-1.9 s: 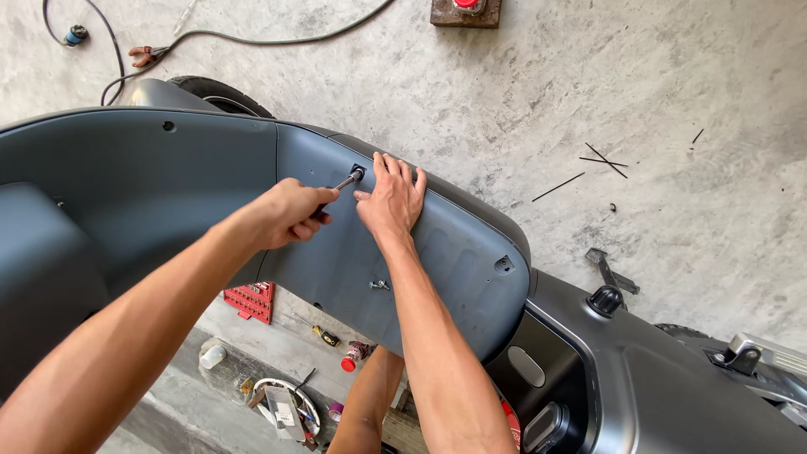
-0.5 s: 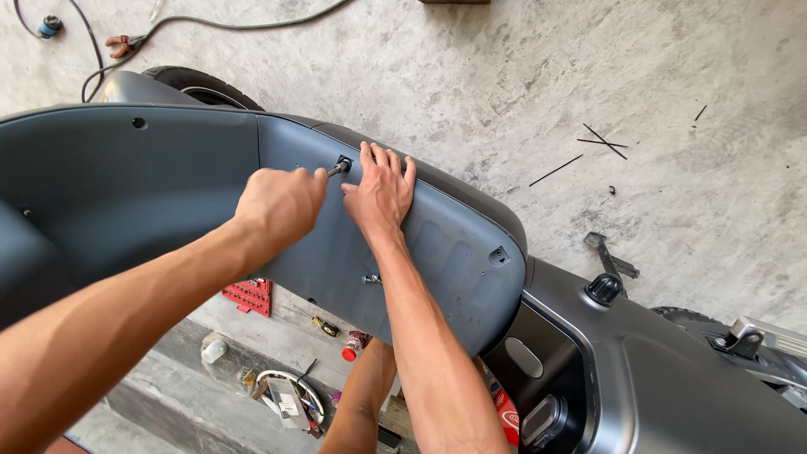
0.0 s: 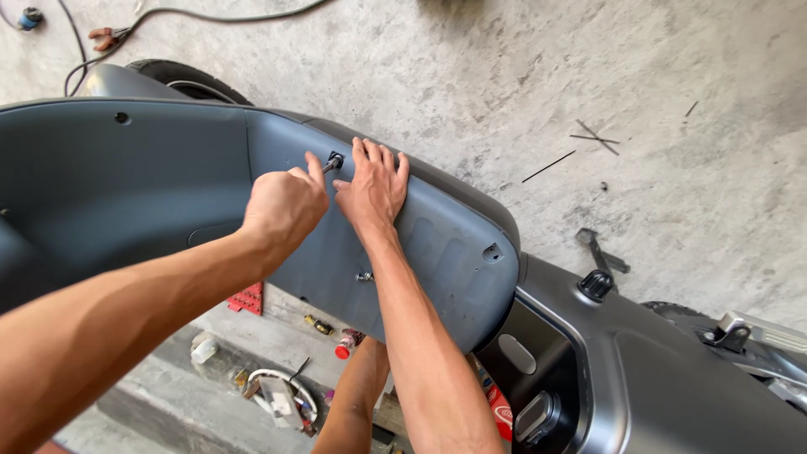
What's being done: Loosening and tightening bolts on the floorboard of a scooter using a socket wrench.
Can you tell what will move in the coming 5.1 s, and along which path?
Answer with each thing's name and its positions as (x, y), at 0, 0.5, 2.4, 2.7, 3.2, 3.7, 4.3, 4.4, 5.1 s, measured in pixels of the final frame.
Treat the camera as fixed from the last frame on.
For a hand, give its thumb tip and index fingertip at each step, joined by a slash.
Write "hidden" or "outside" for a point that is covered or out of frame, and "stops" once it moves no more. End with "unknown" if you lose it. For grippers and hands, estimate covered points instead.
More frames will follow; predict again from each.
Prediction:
black-handled socket driver: (327, 168) (328, 165) (222, 283) (199, 304) (225, 281) (233, 273) (239, 262) stops
silver flange bolt: hidden hidden (267, 297) (253, 317) (256, 300) (264, 291) (256, 298) (255, 299) hidden
left hand: (290, 198)/(304, 160) (298, 185)/(294, 166) (208, 273)/(243, 280) (193, 295)/(230, 299) (240, 281)/(240, 280) (230, 265)/(242, 273) (142, 278)/(215, 283) (155, 264)/(216, 275) (179, 252)/(234, 270)

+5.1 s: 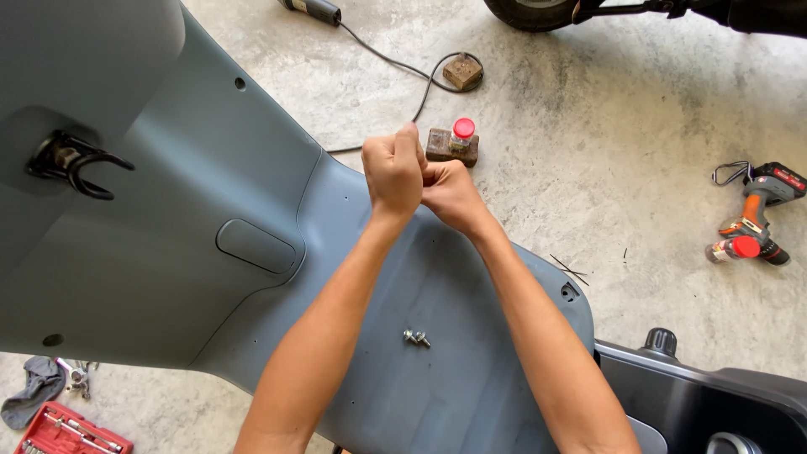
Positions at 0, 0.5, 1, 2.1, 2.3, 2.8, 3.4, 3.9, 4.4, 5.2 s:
black-handled socket driver: (407, 170) (408, 168) (396, 178) (399, 177) (400, 177) (407, 149) (410, 130) (420, 160) (426, 143) (423, 186)
silver flange bolt: hidden hidden (392, 206) hidden hidden hidden hidden (415, 192) (417, 193) (422, 195)
left hand: (408, 125)/(413, 167) (413, 136)/(414, 172) (419, 142)/(398, 176) (398, 128)/(409, 161) (415, 128)/(405, 153) (412, 117)/(423, 150) (430, 98)/(432, 128) (453, 129)/(423, 155) (444, 122)/(437, 152) (449, 133)/(435, 160)
right hand: (404, 188)/(403, 189) (406, 188)/(404, 186) (404, 202)/(397, 194) (407, 213)/(414, 204) (402, 208)/(399, 191) (417, 208)/(420, 199) (424, 204)/(437, 191) (418, 204)/(432, 197) (429, 206)/(429, 202) (424, 202)/(432, 183)

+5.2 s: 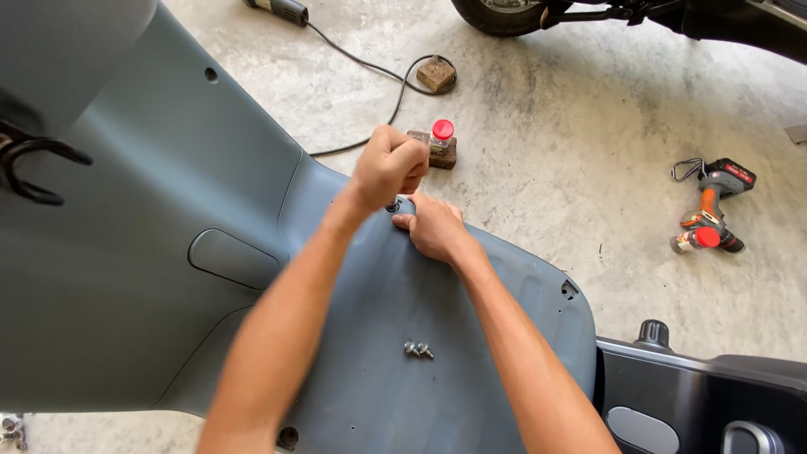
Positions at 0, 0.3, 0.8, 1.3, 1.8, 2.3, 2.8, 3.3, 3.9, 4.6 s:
black-handled socket driver: (395, 198) (386, 146) (388, 142) (391, 138) (402, 167) (401, 154) (400, 141) (399, 169) (394, 186) (400, 150)
left hand: (419, 145)/(406, 172) (411, 131)/(408, 162) (417, 140)/(408, 173) (404, 117)/(410, 145) (421, 139)/(404, 165) (418, 137)/(409, 169) (414, 121)/(420, 142) (416, 143)/(398, 166) (416, 146)/(401, 172) (419, 136)/(413, 165)
right hand: (395, 214)/(403, 195) (396, 212)/(404, 197) (396, 213)/(404, 195) (396, 216)/(406, 205) (395, 211)/(407, 197) (405, 212)/(404, 199) (407, 212)/(406, 199) (398, 212)/(407, 194) (400, 212)/(408, 192) (414, 215)/(407, 207)

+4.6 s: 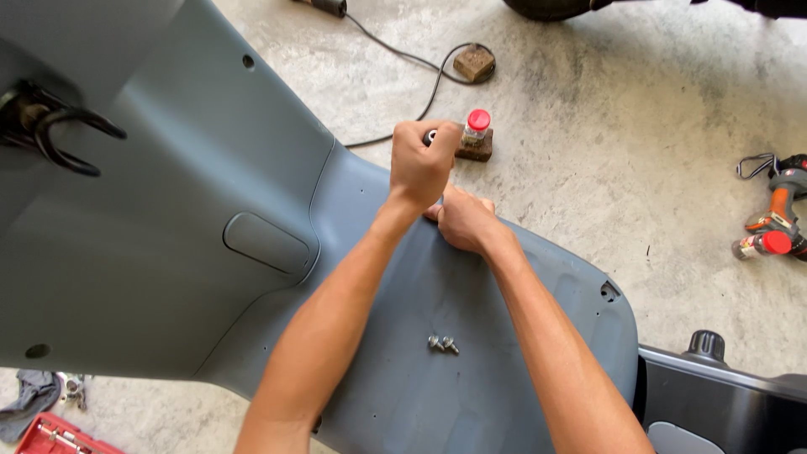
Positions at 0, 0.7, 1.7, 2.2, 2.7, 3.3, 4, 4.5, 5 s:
black-handled socket driver: (431, 140) (389, 112) outside hidden outside outside (619, 418) (721, 333) (794, 295)
silver flange bolt: (450, 344) (450, 344) outside outside hidden hidden hidden hidden (710, 364)
left hand: (451, 126)/(444, 157) (418, 85)/(413, 122) unknown
right hand: (442, 209)/(435, 200) (432, 219)/(440, 187) (578, 432)/(614, 412) outside outside outside (631, 441)/(619, 449) (669, 363)/(662, 354) (681, 330)/(693, 317)

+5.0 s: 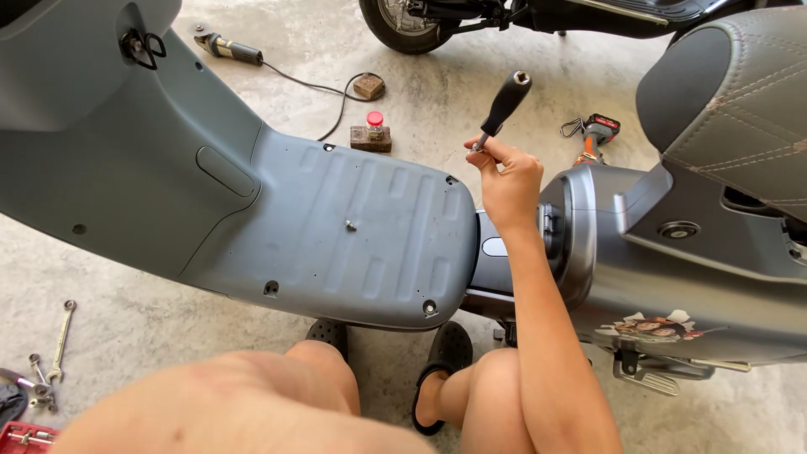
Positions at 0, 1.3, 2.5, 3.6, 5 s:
black-handled socket driver: (502, 110) (458, 116) (466, 129) (475, 140) (470, 129)
silver flange bolt: (474, 151) (461, 169) hidden hidden (459, 175)
left hand: (235, 355)/(252, 360) (480, 108)/(463, 100) (483, 134)/(474, 123) (480, 140)/(464, 143) (468, 136)/(479, 126)
right hand: (470, 151)/(471, 141) (457, 167)/(456, 160) (481, 166)/(471, 158) (466, 152)/(471, 156) (445, 193)/(459, 185)

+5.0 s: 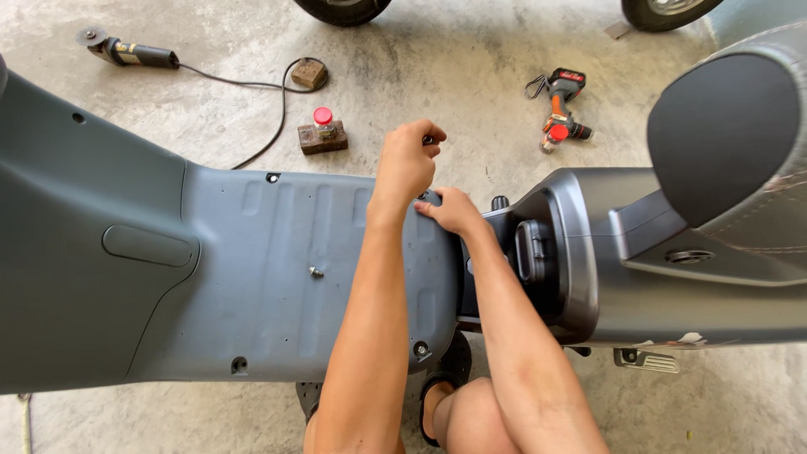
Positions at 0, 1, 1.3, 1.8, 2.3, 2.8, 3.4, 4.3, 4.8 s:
black-handled socket driver: (429, 143) (420, 183) (400, 181) (404, 203) (401, 204) (405, 201) (404, 196) (402, 200) (403, 204)
silver flange bolt: (424, 197) (409, 199) (405, 199) hidden hidden hidden (405, 206) stops
left hand: (427, 152)/(438, 137) (424, 136)/(423, 161) (403, 169)/(400, 170) (409, 179)/(410, 176) (405, 180)/(407, 180) (410, 187)/(410, 183) (420, 180)/(407, 184) (416, 174)/(404, 175) (402, 193)/(405, 183)
right hand: (414, 207)/(428, 192) (408, 206)/(422, 199) (401, 211)/(418, 201) (398, 215)/(410, 205) stops

